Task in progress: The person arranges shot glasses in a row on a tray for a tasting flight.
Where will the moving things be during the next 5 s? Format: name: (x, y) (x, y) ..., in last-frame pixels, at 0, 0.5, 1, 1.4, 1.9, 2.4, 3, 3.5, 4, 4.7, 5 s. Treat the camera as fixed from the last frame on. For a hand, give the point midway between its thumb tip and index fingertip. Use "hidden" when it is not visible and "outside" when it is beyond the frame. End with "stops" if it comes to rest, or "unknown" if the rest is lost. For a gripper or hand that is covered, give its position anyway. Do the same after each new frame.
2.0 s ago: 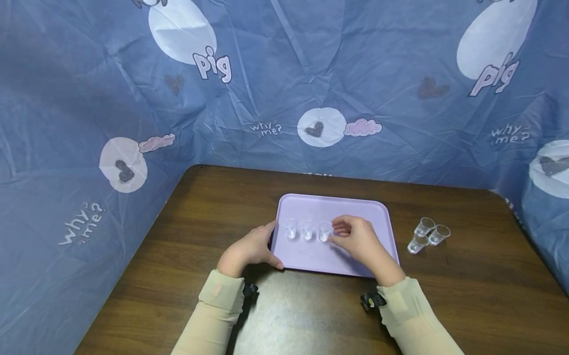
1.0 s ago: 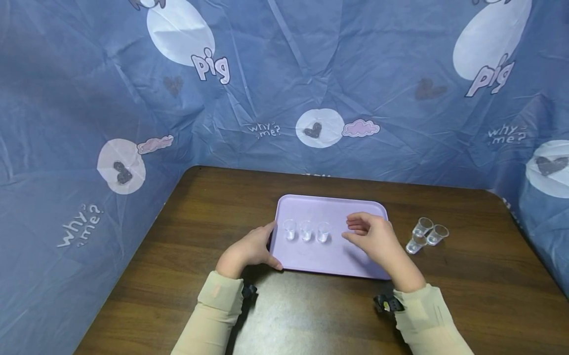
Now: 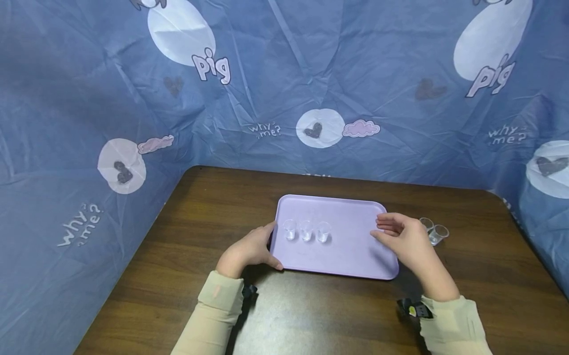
clear shot glass: (416, 243) (416, 243) (416, 243) (416, 243) (416, 243) (416, 243) (416, 243) (416, 243) (416, 242) (410, 240) (406, 237)
right hand: (366, 223) (380, 222) (396, 224) (404, 225) (409, 230) (411, 234) (407, 239) (406, 242) (405, 242) (400, 237) (395, 234)

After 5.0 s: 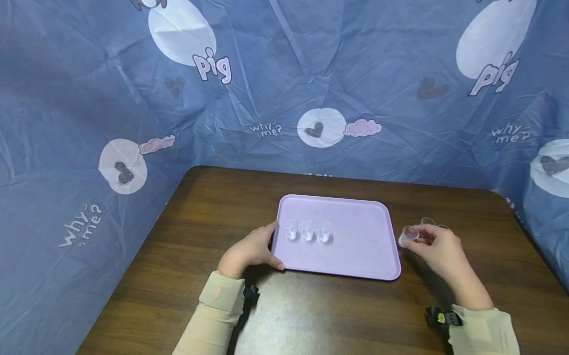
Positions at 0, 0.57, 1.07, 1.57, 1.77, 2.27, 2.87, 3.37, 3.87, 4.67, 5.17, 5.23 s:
clear shot glass: (408, 237) (385, 235) (370, 235) (352, 235) (348, 235) (346, 234) stops
right hand: (397, 234) (375, 233) (360, 232) (345, 233) (341, 233) (339, 232) (338, 231) (342, 230) (365, 225) (411, 220) (426, 221) (428, 221)

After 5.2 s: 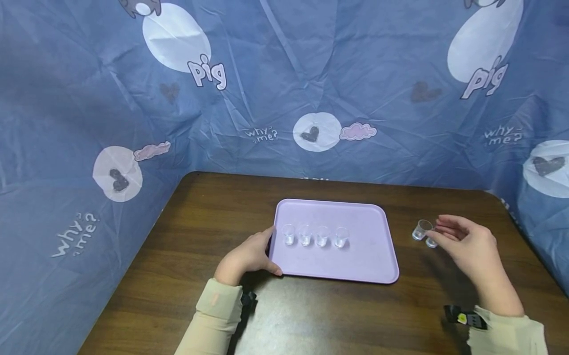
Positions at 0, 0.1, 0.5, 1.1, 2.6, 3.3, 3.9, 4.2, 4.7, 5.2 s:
clear shot glass: (434, 241) (434, 241) (434, 241) (437, 237) (438, 240) (417, 236) (389, 238) (379, 237) (367, 238) (361, 239)
right hand: (423, 223) (424, 223) (435, 226) (430, 233) (426, 236) (408, 231) (379, 234) (370, 235) (359, 236) (353, 237)

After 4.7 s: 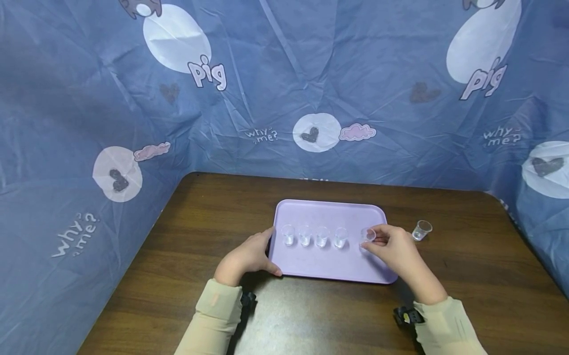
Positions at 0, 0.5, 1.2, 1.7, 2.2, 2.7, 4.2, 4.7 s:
right hand: (359, 236) (352, 237) (351, 237) (353, 236) (371, 229) (390, 221) (422, 221) (418, 225)

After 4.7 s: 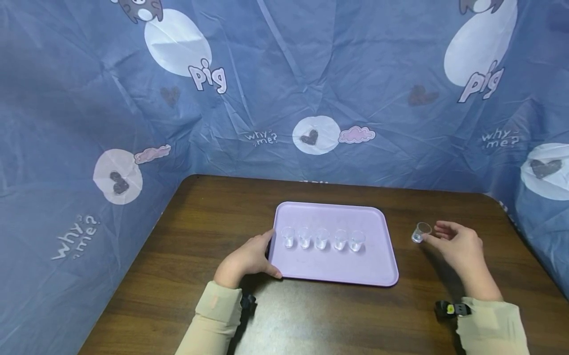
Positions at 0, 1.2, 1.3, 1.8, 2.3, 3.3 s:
clear shot glass: (421, 232) (418, 234) (416, 234) (408, 231) (394, 234) (376, 243)
right hand: (418, 227) (408, 231) (407, 230) (398, 227) (384, 232) (368, 240)

